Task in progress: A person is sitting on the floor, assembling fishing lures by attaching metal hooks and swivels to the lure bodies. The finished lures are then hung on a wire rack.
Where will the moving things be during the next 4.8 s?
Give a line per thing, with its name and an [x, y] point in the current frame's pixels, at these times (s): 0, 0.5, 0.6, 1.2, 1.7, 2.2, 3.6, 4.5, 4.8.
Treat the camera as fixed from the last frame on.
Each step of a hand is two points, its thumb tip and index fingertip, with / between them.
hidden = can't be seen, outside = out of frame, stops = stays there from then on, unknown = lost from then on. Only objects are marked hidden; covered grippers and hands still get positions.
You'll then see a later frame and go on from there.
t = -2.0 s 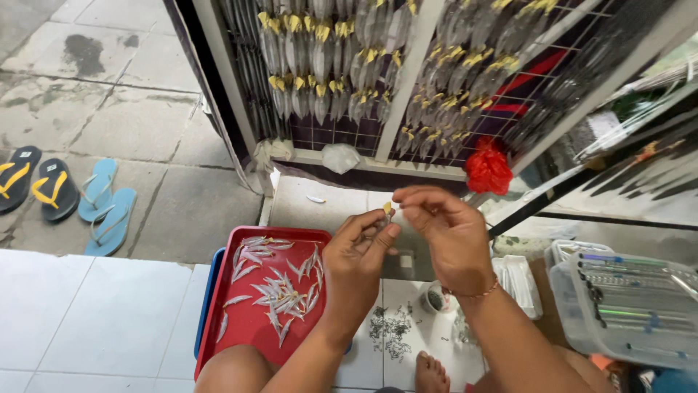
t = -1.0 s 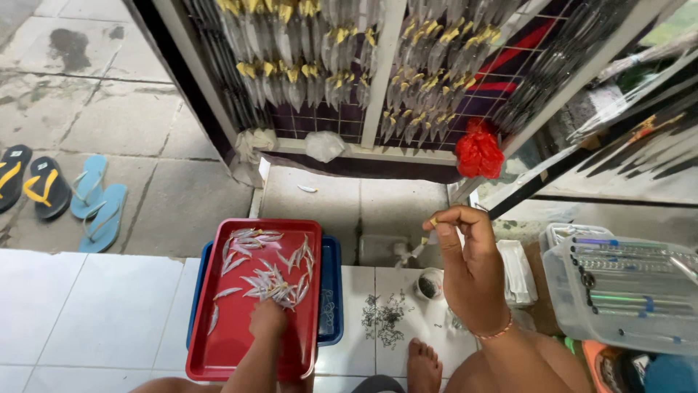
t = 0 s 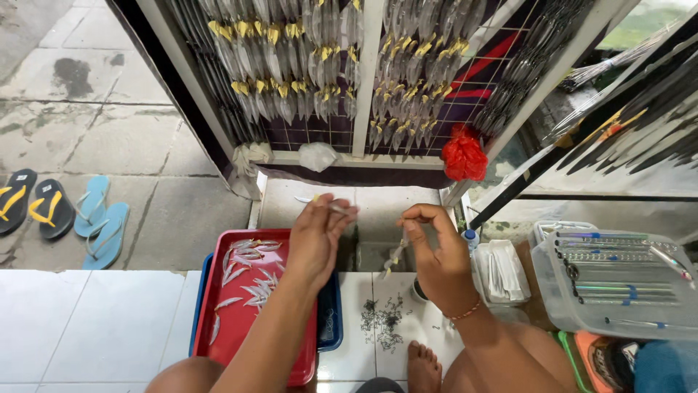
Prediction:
string of grey lures with yellow tips: [395, 254] [376, 260] [375, 256] [335, 248] hidden hidden hidden hidden hidden
grey lure with yellow tip: [333, 206] [358, 220] [358, 220] [324, 200] [290, 205] [300, 203] [358, 217] [335, 212] [336, 207]
left hand: [320, 202]/[330, 198] [349, 214]/[358, 209] [348, 213]/[358, 209] [333, 211]/[334, 198] [298, 220]/[296, 208] [305, 216]/[307, 206] [362, 224]/[368, 220] [339, 220]/[343, 216] [341, 218]/[345, 211]
right hand: [411, 220]/[405, 217] [394, 231]/[390, 229] [394, 229]/[391, 229] [370, 253]/[373, 252] [396, 308]/[390, 302] [396, 314]/[391, 315] [380, 265]/[374, 265] [388, 306]/[390, 306] [372, 236]/[370, 235]

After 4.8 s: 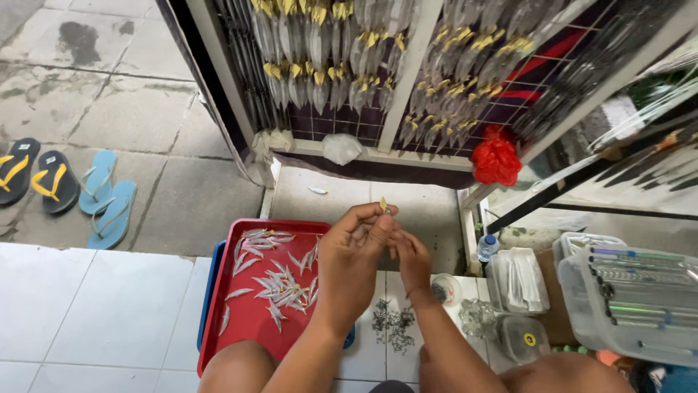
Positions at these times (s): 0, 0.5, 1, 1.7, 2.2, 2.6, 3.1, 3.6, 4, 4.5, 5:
string of grey lures with yellow tips: hidden hidden hidden [422, 258] [424, 246] [421, 242] [433, 230] [439, 39] outside outside outside
grey lure with yellow tip: [384, 207] [399, 211] [422, 223] [440, 214] hidden hidden hidden hidden hidden hidden hidden
left hand: [389, 220]/[393, 212] [401, 217]/[400, 209] [422, 230]/[421, 224] [442, 221]/[431, 193] [443, 228]/[443, 208] [449, 223]/[448, 212] [450, 216]/[451, 207] [477, 11]/[472, 13] outside outside outside
right hand: [397, 234]/[394, 232] [416, 216]/[422, 197] [444, 222]/[434, 220] [456, 216]/[451, 209] [456, 217]/[458, 215] [456, 211]/[456, 210] [458, 206]/[457, 204] [452, 201]/[458, 179] [415, 217]/[416, 184] [405, 219]/[408, 185] [403, 226]/[406, 188]

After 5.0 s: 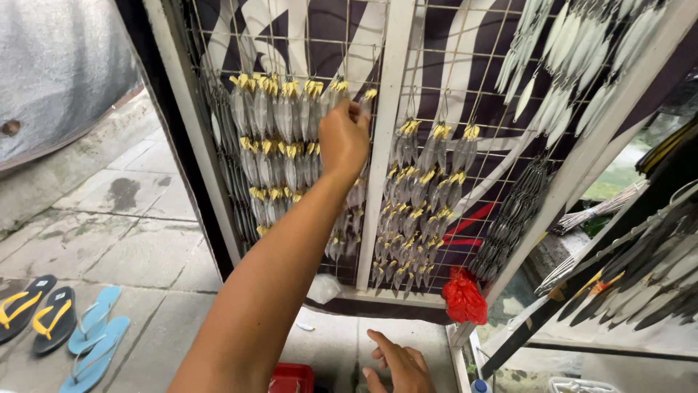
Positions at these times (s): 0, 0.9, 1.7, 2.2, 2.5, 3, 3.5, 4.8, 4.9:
string of grey lures with yellow tips: hidden hidden hidden [275, 389] [285, 391] [291, 391] [326, 386] outside outside
left hand: [365, 115]/[365, 114] outside outside [275, 380]/[281, 383] [284, 383]/[291, 381] [290, 386]/[297, 384] outside/[325, 391] [337, 389]/[348, 380] [318, 386]/[321, 384]
right hand: [369, 372]/[370, 332] outside/[376, 378] outside outside outside outside [358, 388]/[363, 370] outside [368, 389]/[364, 384]

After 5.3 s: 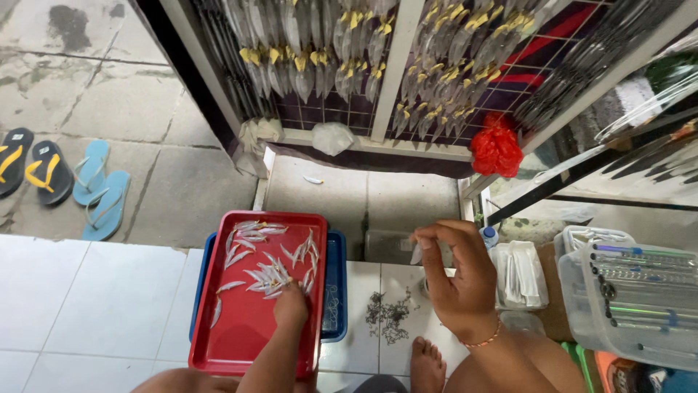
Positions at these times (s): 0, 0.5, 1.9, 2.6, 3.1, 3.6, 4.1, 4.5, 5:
string of grey lures with yellow tips: [417, 251] [421, 248] [340, 251] [362, 250] [376, 249] [400, 260] [443, 267] [458, 272] [428, 286]
grey lure with yellow tip: hidden [316, 223] [318, 205] [318, 209] [388, 235] hidden hidden hidden hidden
left hand: [295, 291]/[296, 286] [323, 234]/[318, 226] [328, 227]/[334, 204] [331, 232]/[333, 209] [387, 251]/[384, 228] [401, 257]/[395, 227] [292, 306]/[292, 297] [294, 309]/[291, 306] [391, 226]/[394, 208]
right hand: [429, 240]/[419, 235] [427, 229]/[412, 232] [384, 327]/[378, 321] [382, 314]/[388, 319] [402, 237]/[404, 228] [429, 246]/[422, 248] [473, 242]/[457, 243] [480, 240]/[464, 238] [441, 248]/[429, 250]

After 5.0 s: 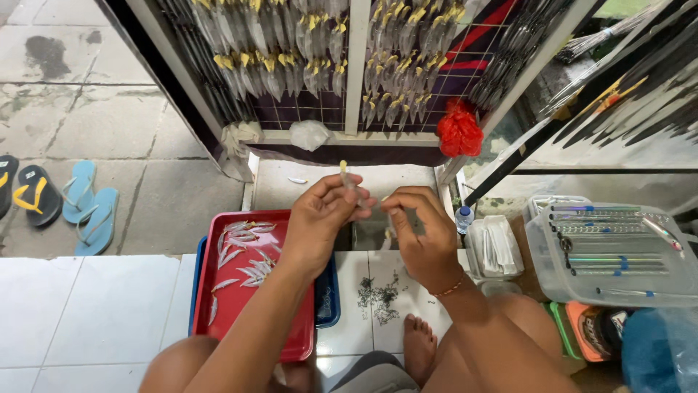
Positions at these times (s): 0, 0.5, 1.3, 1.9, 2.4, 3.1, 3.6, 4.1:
string of grey lures with yellow tips: [388, 235] [365, 238] hidden hidden hidden [368, 214] [382, 224] [401, 220]
grey lure with yellow tip: [351, 184] [337, 200] [297, 185] [300, 184] [322, 187] [369, 202] hidden hidden
left hand: [355, 191]/[359, 179] [341, 201]/[343, 188] [306, 201]/[299, 183] [310, 203]/[302, 185] [329, 202]/[321, 186] [368, 215]/[366, 197] [293, 201]/[293, 197] [300, 285]/[302, 286]
right hand: [396, 201]/[386, 204] [366, 218]/[367, 217] [379, 311]/[384, 316] [381, 333]/[415, 318] [370, 222]/[373, 219] [383, 203]/[374, 201] [403, 197]/[399, 194] [428, 189]/[427, 189]

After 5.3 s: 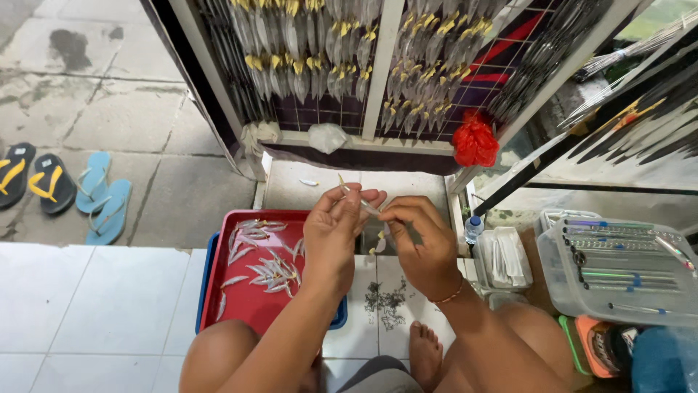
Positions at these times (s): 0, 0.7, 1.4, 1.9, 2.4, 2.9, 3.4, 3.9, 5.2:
string of grey lures with yellow tips: [381, 240] hidden hidden hidden hidden [377, 223] [393, 222] [428, 222] [395, 254]
grey lure with yellow tip: [358, 199] [330, 185] [324, 188] [322, 187] [337, 189] [388, 209] hidden hidden hidden
left hand: [354, 194]/[360, 186] [345, 195]/[334, 186] [337, 203]/[325, 194] [334, 200]/[324, 192] [350, 202]/[341, 192] [399, 220]/[389, 205] [387, 212]/[373, 189] [291, 283]/[286, 288] [352, 184]/[367, 185]
right hand: [388, 212]/[381, 218] [379, 221]/[377, 231] [391, 319]/[389, 322] [388, 315]/[394, 320] [394, 232]/[389, 222] [397, 212]/[395, 205] [421, 196]/[413, 197] [454, 192]/[446, 195] [410, 217]/[401, 217]

